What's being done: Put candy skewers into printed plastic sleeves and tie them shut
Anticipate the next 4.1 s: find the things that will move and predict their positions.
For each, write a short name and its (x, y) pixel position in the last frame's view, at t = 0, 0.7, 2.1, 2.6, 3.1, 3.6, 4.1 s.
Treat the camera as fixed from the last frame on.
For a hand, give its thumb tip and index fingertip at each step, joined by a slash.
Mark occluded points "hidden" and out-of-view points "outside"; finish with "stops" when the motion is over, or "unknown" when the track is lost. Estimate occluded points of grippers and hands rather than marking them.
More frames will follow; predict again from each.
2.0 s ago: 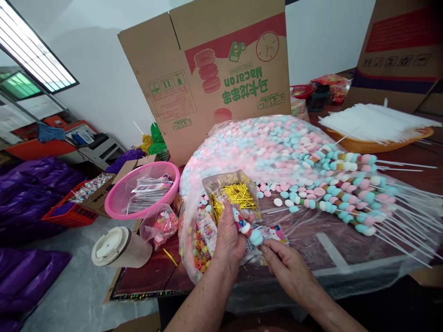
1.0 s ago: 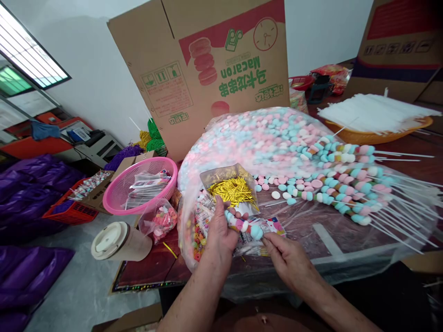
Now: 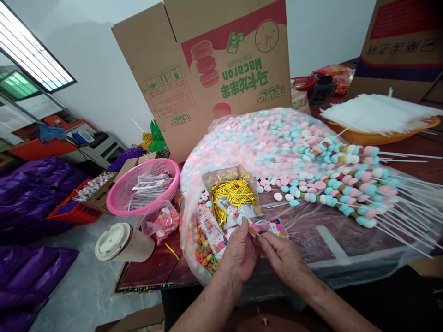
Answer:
pastel candy skewer: (239, 224) (233, 232) (226, 293) (201, 270) (207, 264) (222, 266) (222, 268)
printed plastic sleeve: (241, 224) (243, 230) (228, 292) (200, 268) (207, 262) (222, 266) (222, 268)
gold twist tie: hidden hidden hidden hidden (236, 199) (219, 234) (224, 239)
left hand: (249, 215)/(256, 220) (246, 240)/(241, 226) (261, 292)/(257, 296) (215, 254)/(221, 251) (213, 230)/(214, 230) (226, 240)/(231, 240) (225, 243)/(227, 245)
right hand: (258, 237)/(253, 246) (269, 236)/(269, 247) (259, 277)/(254, 276) (230, 218)/(235, 229) (238, 203)/(236, 206) (222, 237)/(234, 250) (228, 241)/(229, 238)

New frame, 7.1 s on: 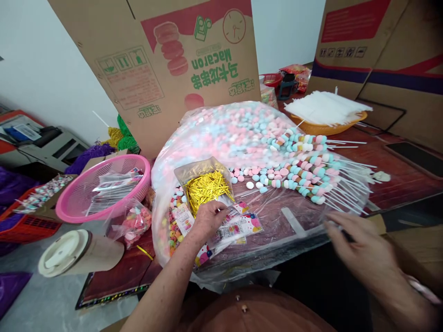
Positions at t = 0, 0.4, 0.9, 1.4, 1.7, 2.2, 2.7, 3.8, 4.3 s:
pastel candy skewer: (284, 184) (284, 184) (284, 184) (278, 183) (262, 213) (242, 230) (212, 220) (205, 245) (200, 264)
printed plastic sleeve: (232, 221) (223, 241) (230, 228) (211, 231) (211, 233) (212, 233) (215, 222) (213, 240) (203, 262)
left hand: (227, 210)/(230, 213) (221, 245)/(221, 241) (231, 235)/(229, 235) (207, 226)/(215, 223) (207, 224)/(215, 223) (216, 215)/(202, 194) (210, 203)/(218, 215) (226, 234)/(223, 239) (230, 252)/(236, 255)
right hand: (327, 224)/(323, 215) (228, 239)/(231, 247) (238, 230)/(240, 241) (302, 187)/(295, 188) (294, 222)/(276, 215) (263, 239)/(260, 248) (230, 241)/(233, 259) (236, 226)/(232, 226) (221, 229)/(230, 236)

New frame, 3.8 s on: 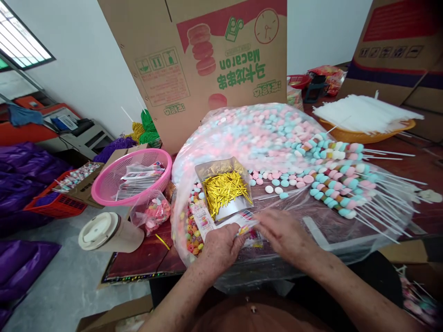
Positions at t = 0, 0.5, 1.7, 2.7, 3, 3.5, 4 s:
pastel candy skewer: (225, 242) (222, 259) (199, 250) (215, 258) (216, 276) (224, 269) (227, 270)
printed plastic sleeve: (232, 238) (224, 258) (200, 248) (216, 258) (217, 277) (225, 272) (228, 271)
gold twist tie: hidden hidden (235, 179) (221, 228) (225, 248) (227, 235) (229, 234)
left hand: (246, 234)/(241, 239) (252, 252)/(256, 256) (211, 227)/(212, 227) (219, 230)/(226, 237) (224, 250)/(232, 250) (229, 230)/(228, 235) (228, 226)/(230, 231)
right hand: (259, 227)/(253, 227) (243, 228)/(251, 237) (235, 182)/(234, 188) (222, 231)/(225, 231) (223, 253)/(223, 265) (226, 234)/(237, 246) (238, 236)/(232, 240)

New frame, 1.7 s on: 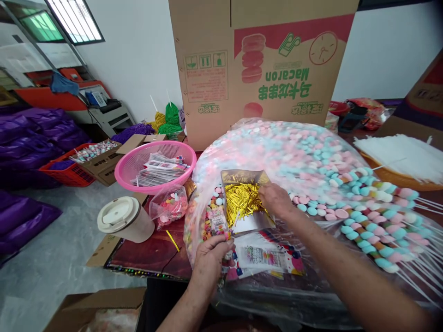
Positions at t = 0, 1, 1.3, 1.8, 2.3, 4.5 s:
pastel candy skewer: (220, 263) (241, 279) (251, 306) (251, 295) (253, 296) hidden
printed plastic sleeve: (220, 261) (241, 279) (251, 306) (251, 299) (253, 299) hidden
gold twist tie: (260, 193) (249, 246) (260, 273) (255, 255) (257, 254) hidden
left hand: (235, 241)/(233, 240) (250, 248)/(253, 256) (260, 275)/(262, 275) (258, 250)/(253, 254) (259, 246)/(256, 251) (299, 241)/(292, 244)
right hand: (260, 196)/(257, 202) (251, 249)/(250, 249) (264, 281)/(259, 294) (255, 253)/(265, 271) (268, 259)/(258, 262) outside

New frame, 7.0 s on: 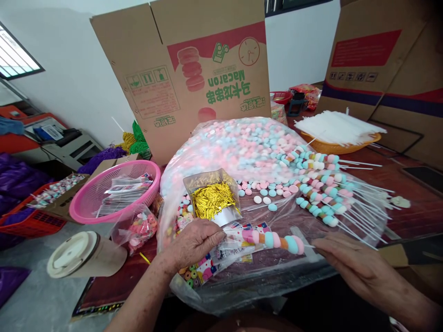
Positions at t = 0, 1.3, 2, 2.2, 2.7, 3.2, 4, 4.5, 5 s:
pastel candy skewer: (273, 240) (224, 214) (210, 271) (210, 283) (209, 273) (194, 299) (178, 265) (182, 265) (186, 261)
printed plastic sleeve: (232, 240) (228, 219) (216, 266) (215, 281) (213, 270) (199, 299) (182, 265) (188, 265) (190, 261)
gold twist tie: hidden hidden hidden hidden hidden hidden hidden (217, 198) (206, 191)
left hand: (226, 236)/(225, 248) (249, 260)/(256, 262) (231, 248)/(233, 252) (232, 253)/(239, 259) (230, 255)/(236, 266) (229, 272)/(221, 283) (191, 244)/(193, 245) (196, 234)/(198, 235) (194, 232)/(197, 232)
right hand: (320, 255)/(306, 248) (253, 241)/(254, 254) (227, 240)/(230, 247) (228, 245)/(234, 258) (225, 244)/(228, 255) (229, 265)/(218, 259) (216, 204)/(218, 208) (220, 201)/(218, 204) (210, 194)/(212, 200)

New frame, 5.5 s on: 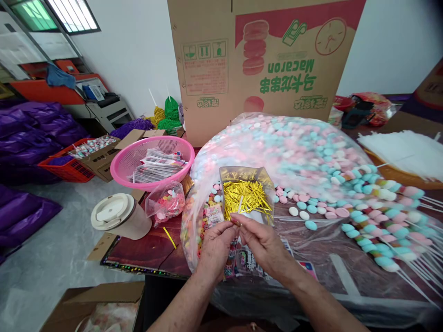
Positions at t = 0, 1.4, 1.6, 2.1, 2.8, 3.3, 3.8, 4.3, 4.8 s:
pastel candy skewer: (230, 258) (251, 316) (259, 244) (318, 250) hidden hidden hidden hidden hidden
printed plastic sleeve: (230, 258) (251, 316) (259, 244) (318, 250) hidden hidden hidden hidden hidden
gold twist tie: (235, 224) (257, 264) (251, 269) hidden hidden hidden hidden hidden hidden
stack of printed plastic sleeves: (262, 260) (262, 260) (262, 260) (262, 260) (278, 245) (273, 258) (275, 255) (262, 244) (264, 241)
printed plastic sleeve: hidden hidden hidden hidden hidden hidden (265, 220) (245, 198) (225, 225)
left hand: (239, 226)/(243, 228) (200, 221)/(250, 237) (255, 259)/(265, 278) (308, 281)/(297, 282) (272, 254)/(263, 229) (271, 238)/(270, 241) (266, 232)/(264, 233) (247, 205)/(246, 206) (243, 250)/(243, 256)
right hand: (242, 230)/(229, 220) (266, 262)/(265, 278) (255, 260)/(262, 282) (332, 277)/(325, 264) (298, 264)/(291, 261) (295, 249)/(299, 227) (295, 243)/(285, 237) (256, 281)/(254, 274) (265, 275)/(258, 271)

